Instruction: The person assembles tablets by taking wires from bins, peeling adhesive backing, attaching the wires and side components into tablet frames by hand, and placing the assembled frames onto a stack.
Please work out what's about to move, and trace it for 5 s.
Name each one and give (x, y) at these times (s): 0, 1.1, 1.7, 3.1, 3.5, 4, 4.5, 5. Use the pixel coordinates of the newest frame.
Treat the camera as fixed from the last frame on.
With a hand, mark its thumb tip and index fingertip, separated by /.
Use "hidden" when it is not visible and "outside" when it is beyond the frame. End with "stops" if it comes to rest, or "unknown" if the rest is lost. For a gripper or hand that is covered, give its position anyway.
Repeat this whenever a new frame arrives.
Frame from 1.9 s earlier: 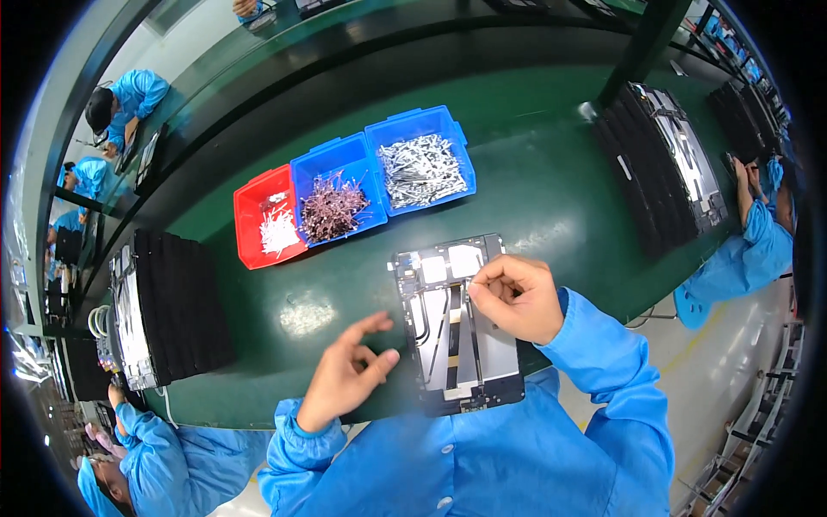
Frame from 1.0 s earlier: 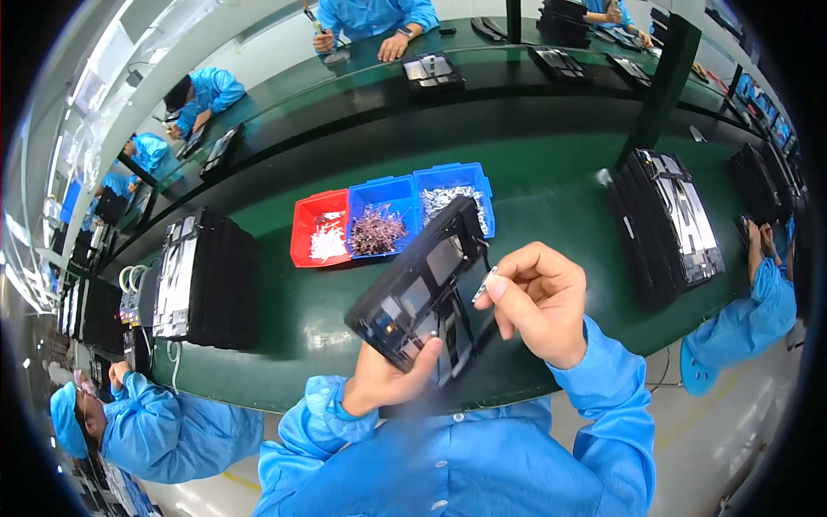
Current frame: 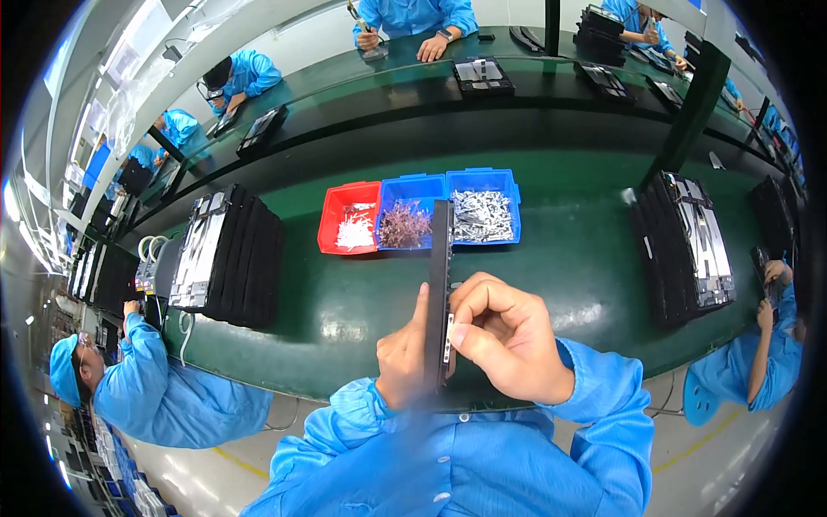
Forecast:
open black tablet frame: (439, 292) (447, 293) (452, 292) (464, 304) (461, 295) (470, 299) (705, 227) (712, 235)
small white side button strip: (448, 337) (456, 339) (463, 336) (476, 347) (476, 341) hidden hidden hidden
left hand: (452, 337)/(428, 305) (448, 331)/(427, 286) (456, 337)/(444, 324) (459, 329)/(436, 288) (454, 329)/(447, 297) (434, 306)/(443, 293) (459, 307)/(460, 303) (458, 310)/(460, 308)
right hand: (454, 334)/(457, 334) (459, 335)/(469, 337) (464, 325)/(465, 306) (471, 336)/(470, 291) (479, 370)/(488, 297) (530, 320)/(525, 287) (740, 256)/(737, 241) (743, 252)/(740, 248)

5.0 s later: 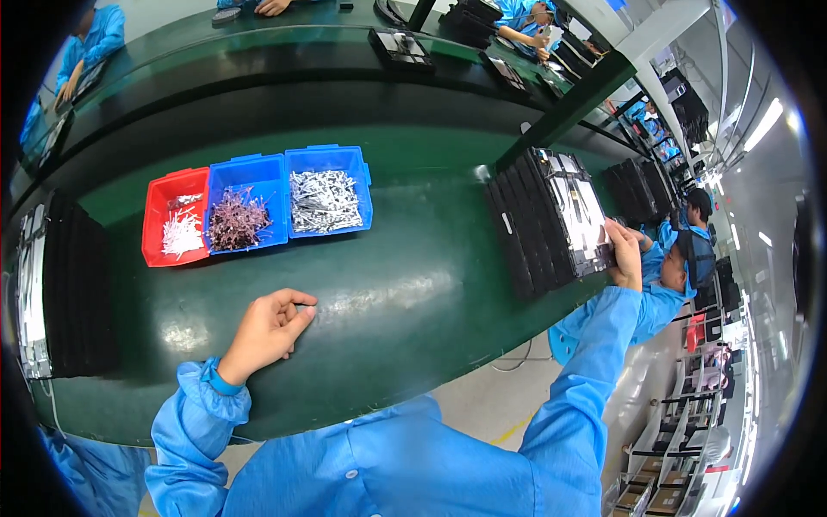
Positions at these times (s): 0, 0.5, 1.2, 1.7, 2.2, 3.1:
left hand: (312, 311)/(312, 307) (310, 312)/(313, 306) (315, 313)/(318, 307) (264, 270)/(263, 261) (225, 257)/(219, 244) (212, 250)/(208, 249)
right hand: (606, 225)/(600, 221) (557, 226)/(591, 203) (571, 220)/(602, 195) (402, 205)/(404, 204) (414, 193)/(413, 196) unknown

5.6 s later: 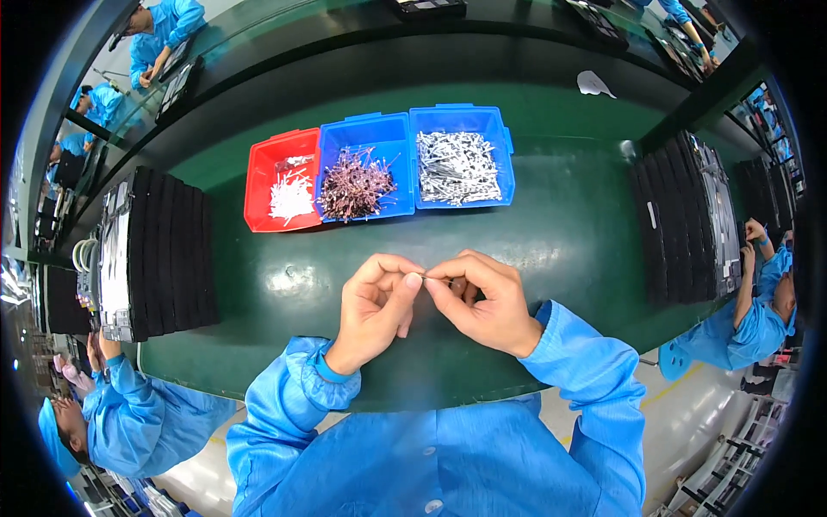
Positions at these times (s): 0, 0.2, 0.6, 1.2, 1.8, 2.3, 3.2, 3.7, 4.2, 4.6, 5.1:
right hand: (430, 284)/(431, 274) (434, 286)/(436, 283) (445, 283)/(447, 280) (437, 288)/(438, 279) (436, 289)/(442, 283) (435, 288)/(440, 284) (518, 200)/(522, 205) (554, 143)/(555, 149) (543, 159)/(544, 157) (549, 155)/(551, 149) (562, 157)/(558, 144)

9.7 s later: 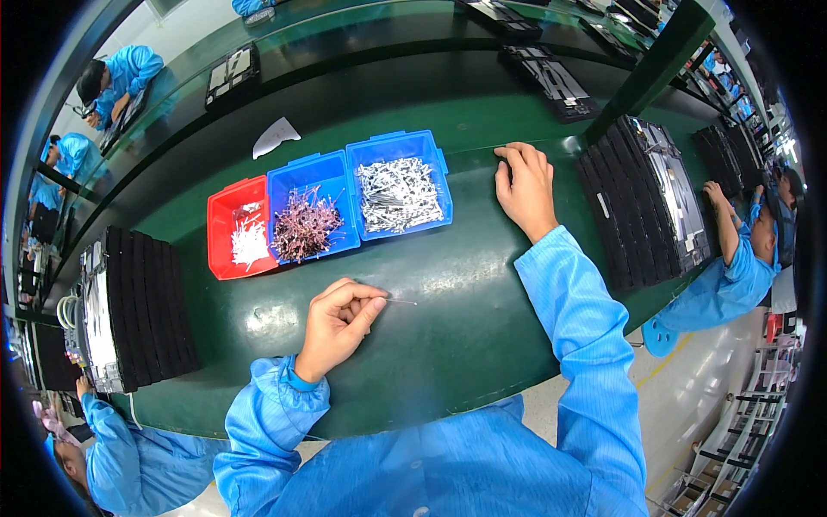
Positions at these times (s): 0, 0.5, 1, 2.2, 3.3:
thin antenna wire: (394, 300) (396, 295) (402, 296) (486, 331) (385, 342)
open black tablet frame: (548, 81) (548, 81) (548, 81) (484, 324) (435, 361)
left hand: (381, 300)/(383, 296) (384, 298)/(384, 295) (389, 297)/(388, 292) (474, 337)/(475, 327) (376, 350)/(377, 341)
right hand: (506, 165)/(501, 154) (537, 123)/(565, 118) (535, 109)/(535, 110) (525, 245)/(535, 215) (454, 281)/(468, 263)

